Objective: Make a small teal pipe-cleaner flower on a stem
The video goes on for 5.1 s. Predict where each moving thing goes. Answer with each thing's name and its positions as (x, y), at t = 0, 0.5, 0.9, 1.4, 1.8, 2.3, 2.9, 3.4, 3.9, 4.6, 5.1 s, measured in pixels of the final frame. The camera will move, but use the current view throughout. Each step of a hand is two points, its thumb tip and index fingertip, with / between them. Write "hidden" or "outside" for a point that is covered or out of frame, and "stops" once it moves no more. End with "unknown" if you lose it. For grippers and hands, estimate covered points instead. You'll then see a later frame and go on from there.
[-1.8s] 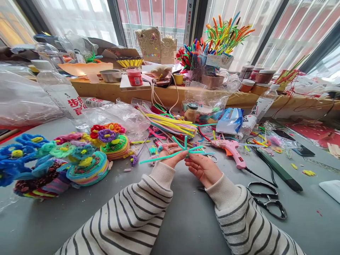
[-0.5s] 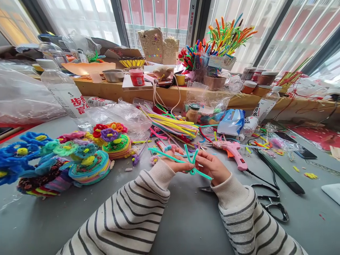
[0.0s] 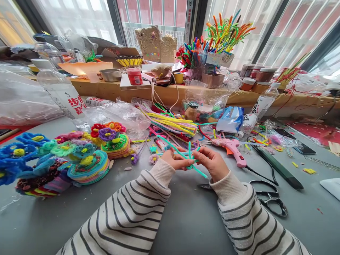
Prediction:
teal pipe-cleaner flower: (190, 162) (184, 151) (185, 152) (186, 153) (187, 153) (188, 155) (187, 155) (188, 154) (188, 155) (189, 157) (190, 157)
left hand: (196, 163)/(185, 153) (185, 149)/(176, 144) (186, 150)/(179, 147) (187, 149)/(178, 144) (185, 149)/(179, 144) (187, 152)/(178, 148) (186, 151)/(176, 147) (187, 152)/(176, 147) (188, 152)/(176, 148) (188, 154)/(177, 149) (190, 154)/(178, 147)
right hand: (194, 154)/(195, 156) (196, 154)/(197, 148) (196, 155)/(195, 152) (195, 154)/(194, 148) (196, 152)/(198, 148) (196, 156)/(188, 152) (194, 159)/(196, 149) (195, 156)/(196, 148) (193, 154)/(193, 157) (193, 154)/(193, 158) (193, 154)/(193, 160)

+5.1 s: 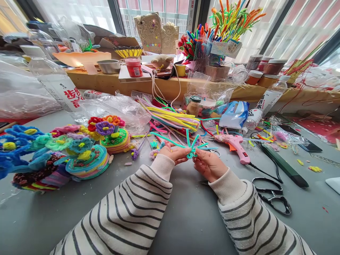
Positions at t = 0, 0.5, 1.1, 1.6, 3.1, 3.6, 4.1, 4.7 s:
left hand: (192, 150)/(180, 143) (194, 151)/(180, 146) (196, 157)/(183, 145) (197, 157)/(185, 146) (191, 147)/(180, 143) (190, 148)/(178, 142) stops

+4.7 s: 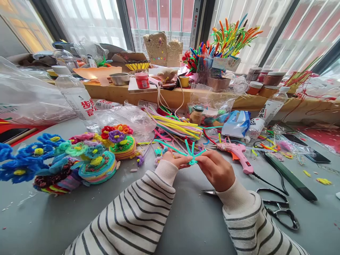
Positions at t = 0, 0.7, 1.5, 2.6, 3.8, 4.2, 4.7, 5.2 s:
teal pipe-cleaner flower: (192, 159) (192, 158) (192, 159) (194, 156) (192, 157) (195, 167) (199, 167) (195, 170)
left hand: (194, 158)/(181, 152) (194, 160)/(183, 152) (194, 162)/(183, 151) (194, 154)/(181, 149) (195, 157)/(183, 150) (198, 169)/(189, 160) (201, 166)/(189, 155) (199, 172)/(187, 156)
right hand: (200, 161)/(195, 160) (194, 161)/(198, 165) (198, 164)/(195, 164) (198, 155)/(197, 159) (197, 156)/(196, 162) (193, 162)/(195, 159) (197, 156)/(202, 162) (195, 160)/(199, 166)

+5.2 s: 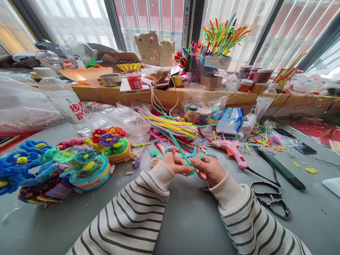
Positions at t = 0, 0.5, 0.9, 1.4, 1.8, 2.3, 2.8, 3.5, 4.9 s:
teal pipe-cleaner flower: (191, 169) (192, 171) (193, 179) (191, 167) (189, 164) (192, 162) (190, 159) stops
left hand: (195, 171)/(183, 156) (195, 175)/(185, 159) (195, 186)/(189, 174) (196, 172)/(187, 158) (194, 166)/(187, 156) (195, 161)/(186, 149) (193, 158)/(182, 150) (190, 156)/(178, 148) (191, 159)/(180, 152)
right hand: (191, 159)/(195, 165) (192, 160)/(195, 166) (189, 169)/(192, 173) (193, 159)/(194, 164) (200, 151)/(196, 155) (204, 150)/(201, 154) (197, 154)/(194, 148) (198, 159)/(192, 156) (193, 156)/(194, 159)

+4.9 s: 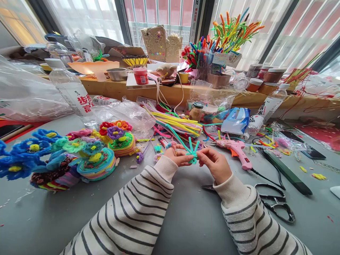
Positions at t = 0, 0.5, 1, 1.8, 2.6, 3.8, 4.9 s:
left hand: (195, 157)/(184, 149) (195, 157)/(183, 150) (195, 156)/(180, 149) (197, 161)/(187, 152) (196, 157)/(184, 149) (195, 150)/(185, 144) (199, 168)/(185, 152)

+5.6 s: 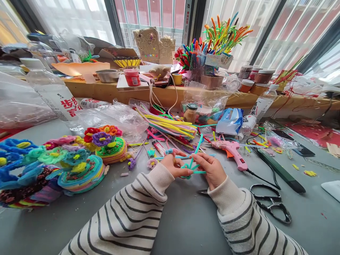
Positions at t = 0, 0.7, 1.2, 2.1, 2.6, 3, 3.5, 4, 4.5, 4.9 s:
teal pipe-cleaner flower: (188, 171) (189, 174) (186, 162) (186, 158) (187, 159) stops
left hand: (194, 173)/(186, 157) (195, 174)/(183, 161) (190, 160)/(177, 153) (186, 156)/(175, 151) (187, 156)/(177, 150) (188, 156)/(178, 150) (188, 159)/(178, 151) stops
right hand: (193, 156)/(191, 158) (201, 149)/(197, 153) (195, 155)/(195, 156) (192, 155)/(194, 151) (195, 160)/(185, 154) (195, 161)/(184, 156) (192, 157)/(194, 159) (191, 161)/(193, 161) (197, 160)/(192, 155) (196, 158)/(194, 160)

